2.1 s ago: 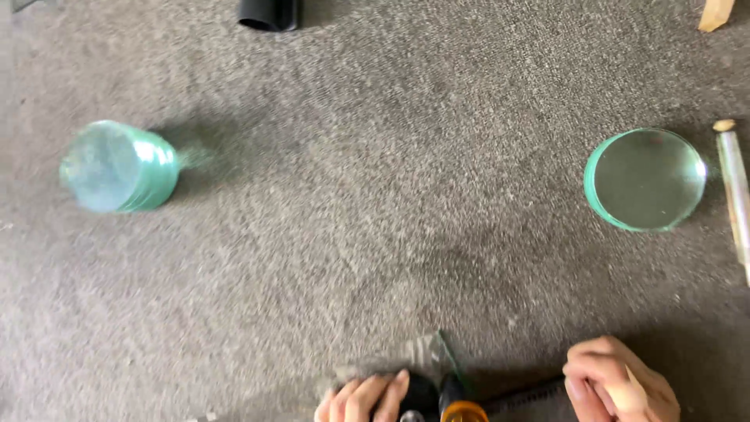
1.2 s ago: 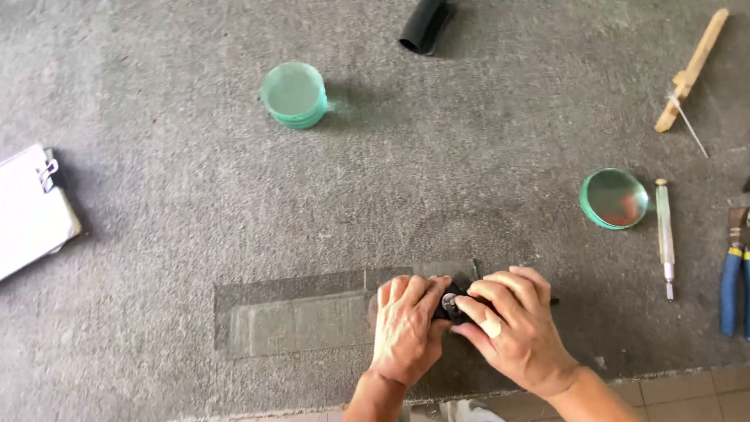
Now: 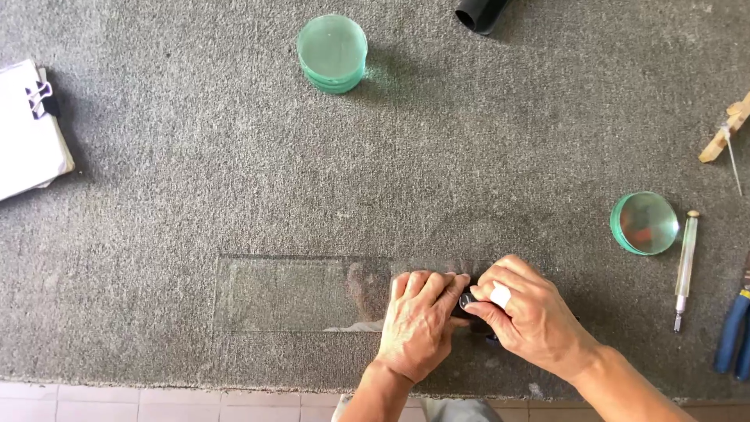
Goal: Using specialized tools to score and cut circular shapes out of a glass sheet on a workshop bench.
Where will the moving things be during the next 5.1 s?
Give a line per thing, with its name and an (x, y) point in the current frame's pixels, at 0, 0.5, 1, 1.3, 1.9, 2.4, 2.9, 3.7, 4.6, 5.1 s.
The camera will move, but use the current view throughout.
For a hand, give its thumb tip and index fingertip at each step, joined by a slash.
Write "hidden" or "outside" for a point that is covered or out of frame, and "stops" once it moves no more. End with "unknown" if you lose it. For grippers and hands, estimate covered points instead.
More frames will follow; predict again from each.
black circle cutter with orange knob: (471, 305) (470, 300) (464, 305) (490, 303) stops
thin white oil swab: (732, 161) (732, 161) (732, 161) (732, 161) (697, 145) (504, 275) (510, 299) (447, 338) (523, 273) (557, 263)
left hand: (464, 321)/(466, 275) (463, 315)/(464, 273) (452, 315)/(450, 282) (395, 295)/(369, 257) (337, 218)/(269, 197) (339, 222)/(273, 202) (335, 232)/(274, 211) (346, 224)/(288, 198) (340, 229)/(245, 179) unknown
right hand: (468, 307)/(481, 299) (463, 289)/(474, 289) (442, 268)/(461, 278) (527, 268)/(533, 269) (702, 182)/(705, 189) (535, 282)/(537, 278) (546, 301)/(545, 296) (458, 379)/(460, 369) (561, 296)/(562, 296) (603, 289)/(601, 288)

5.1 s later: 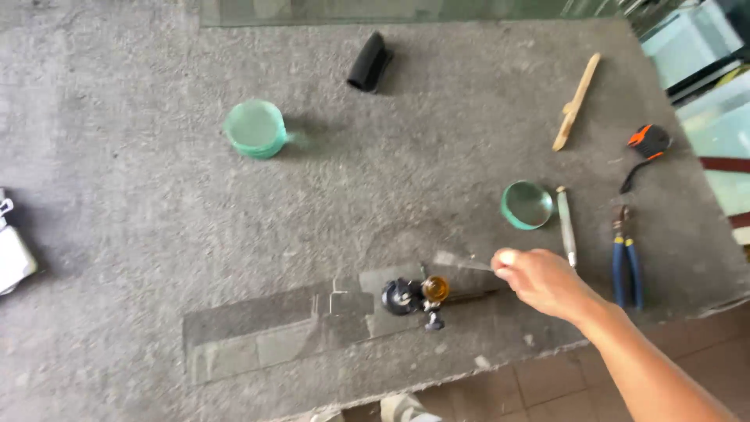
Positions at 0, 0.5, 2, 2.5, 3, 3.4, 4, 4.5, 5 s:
black circle cutter with orange knob: (424, 295) (424, 295) (424, 295) (424, 295) (416, 314) (407, 334) (414, 337) (461, 282) (476, 308)
thin white oil swab: (464, 263) (597, 173) hidden hidden (607, 146) stops
right hand: (507, 275)/(507, 274) (608, 198)/(610, 198) unknown

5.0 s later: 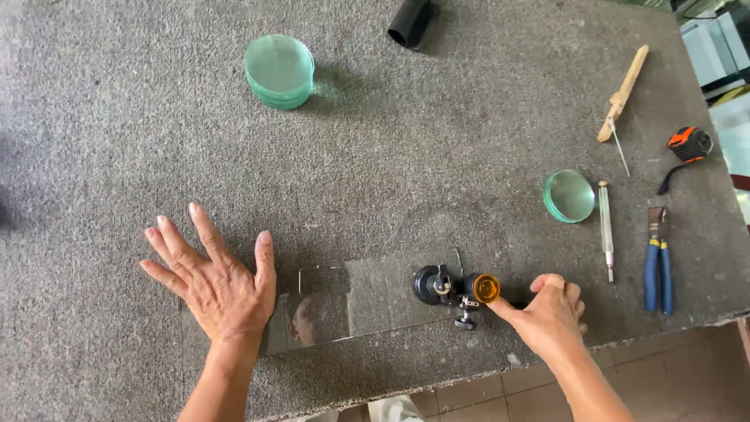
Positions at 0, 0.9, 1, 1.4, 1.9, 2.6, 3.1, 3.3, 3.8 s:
black circle cutter with orange knob: (466, 290) (488, 320) (476, 323) (456, 286) (361, 164) (358, 170) stops
pen-style glass cutter: (606, 231) (606, 231) (606, 231) (606, 231) (576, 237) (486, 316) (560, 347) (530, 356) (501, 359)
left hand: (267, 239)/(190, 210) (466, 321)/(459, 266) (452, 317)/(446, 269) (433, 302)/(424, 269) (345, 176)/(326, 170) (332, 236)/(279, 197) stops
right hand: (489, 304)/(540, 288) (468, 301)/(475, 280) (459, 304)/(465, 283) (555, 244)/(557, 240) (566, 260)/(571, 258) (503, 344)/(507, 332) (517, 345)/(513, 337) (493, 343)/(490, 328) (467, 334)/(477, 332)

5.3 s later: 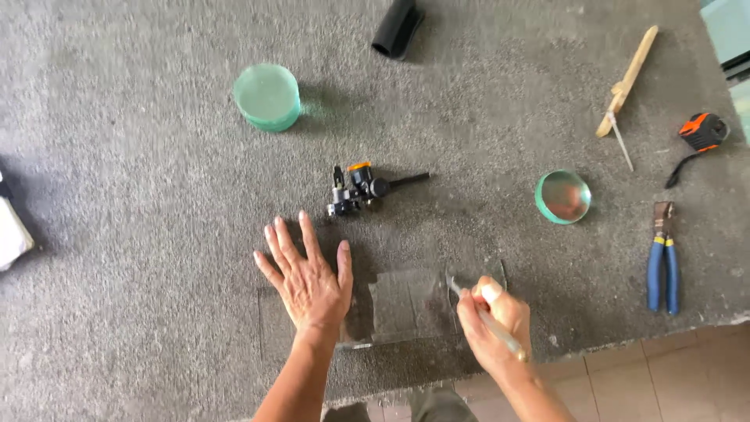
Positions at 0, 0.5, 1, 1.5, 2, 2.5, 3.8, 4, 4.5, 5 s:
short clear glass strip: (384, 307) (384, 307) (384, 307) (387, 300) (429, 306) (452, 304) (344, 301) stops
round clear glass piece: hidden hidden hidden hidden hidden hidden (569, 278) (569, 278) (569, 278) (538, 280)
pen-style glass cutter: (486, 316) (621, 310) (632, 252) (636, 226) stops
blue-handled pliers: (663, 257) (663, 257) (663, 257) (663, 257) (663, 257) (663, 257) (663, 257) (664, 256) outside outside
left hand: (344, 246)/(299, 215) (341, 323)/(337, 326) (371, 322)/(379, 335) (373, 322)/(375, 320) (400, 326)/(402, 325) (439, 302)/(461, 330) (481, 289)/(467, 281) (498, 318)/(493, 296) (524, 388)/(528, 361) (504, 279)/(492, 245)
right hand: (466, 292)/(477, 307) (581, 297)/(577, 305) (598, 254)/(595, 256) (622, 266)/(657, 257) (492, 322)/(487, 345) (501, 310)/(511, 336) (608, 275)/(638, 270) (616, 276)/(626, 277) outside outside

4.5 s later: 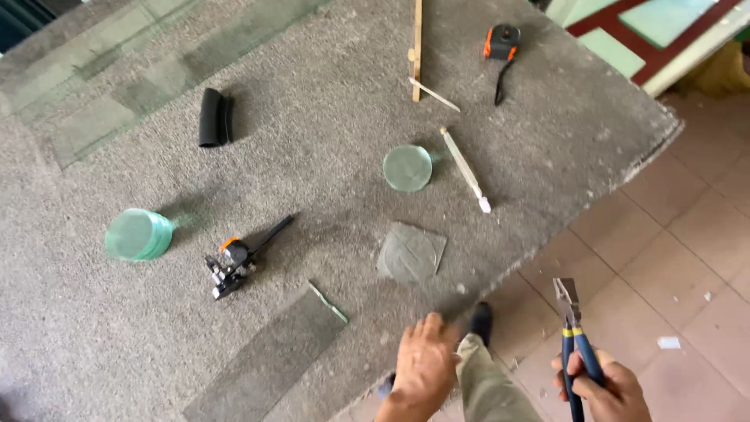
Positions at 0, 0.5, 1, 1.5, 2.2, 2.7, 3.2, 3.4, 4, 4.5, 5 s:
round clear glass piece: (410, 253) (412, 263) (455, 298) (456, 298) (457, 295) (442, 305) (437, 302) (436, 303) (435, 291) (441, 295) (440, 298)
blue-handled pliers: (574, 345) (544, 414) (509, 374) (517, 375) (518, 376) (506, 389) (505, 377) (502, 373) (511, 389) (526, 353) (520, 359)
left hand: (457, 358)/(449, 333) (405, 271)/(379, 250) (440, 305)/(417, 272) (443, 307)/(417, 274) (445, 309)/(419, 273) (423, 310)/(417, 317) (424, 307)/(388, 287) (423, 308)/(387, 288) (427, 304)/(398, 283) (437, 307)/(413, 262) (438, 313)/(408, 269)
right hand: (574, 381)/(575, 368) outside/(540, 421) (504, 403)/(491, 386) (503, 404)/(499, 396) (498, 393)/(501, 388) (496, 415)/(490, 405) (497, 407)/(485, 391) (491, 400)/(489, 388) outside/(511, 401) (527, 378)/(510, 364) (509, 370)/(514, 365)

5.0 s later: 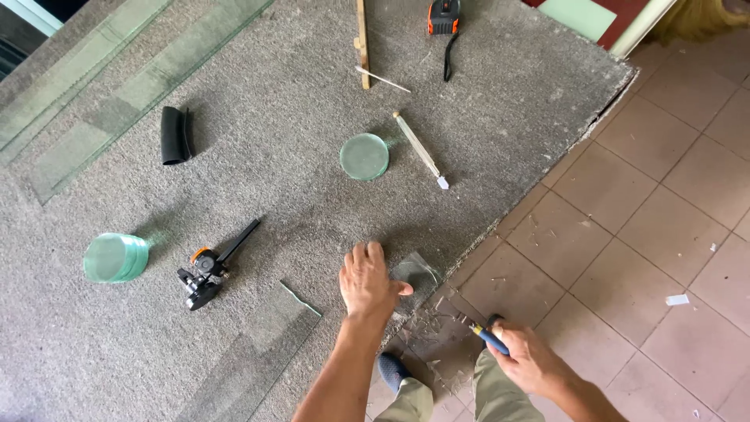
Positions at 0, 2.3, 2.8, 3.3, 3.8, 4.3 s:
short clear glass strip: (252, 361) (252, 361) (252, 361) (252, 361) (252, 361) (265, 371)
round clear glass piece: (411, 281) (359, 253) (362, 167) (380, 150) (360, 157) (360, 157)
blue-handled pliers: (482, 333) hidden (555, 219) (504, 142) hidden hidden
left hand: (411, 296)/(378, 256) (346, 254)/(343, 257) (356, 175)/(345, 172) (393, 165)/(357, 134) (270, 285)/(226, 288) (219, 393)/outside

